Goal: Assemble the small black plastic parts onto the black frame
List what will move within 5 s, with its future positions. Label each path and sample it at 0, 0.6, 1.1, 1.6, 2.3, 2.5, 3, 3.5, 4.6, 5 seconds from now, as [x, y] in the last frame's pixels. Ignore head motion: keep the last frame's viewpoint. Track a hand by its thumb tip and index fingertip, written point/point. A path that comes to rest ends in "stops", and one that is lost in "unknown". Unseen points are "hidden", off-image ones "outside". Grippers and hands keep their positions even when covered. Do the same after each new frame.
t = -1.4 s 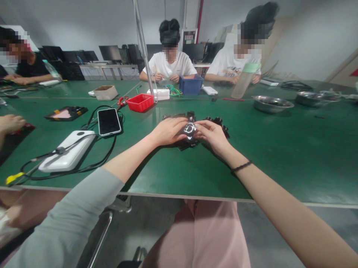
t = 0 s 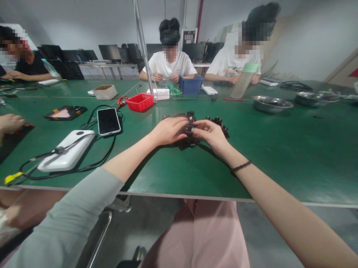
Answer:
right hand: [190, 131]/[193, 125] [190, 131]/[191, 125] [190, 133]/[193, 123] [189, 132]/[193, 123] [191, 126]/[193, 126] [193, 133]/[194, 131] [195, 139]/[192, 137] [194, 140]/[188, 139] [193, 140]/[188, 141] [191, 142]/[188, 142]

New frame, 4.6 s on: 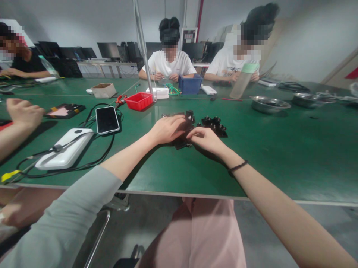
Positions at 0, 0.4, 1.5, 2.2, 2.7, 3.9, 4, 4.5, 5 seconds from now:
right hand: [191, 139]/[187, 140] [189, 141]/[187, 141] [190, 138]/[188, 139] [190, 135]/[189, 136] [191, 135]/[189, 136] [191, 132]/[190, 132] [192, 132]/[191, 132] [192, 131]/[191, 131] [193, 130]/[192, 129]

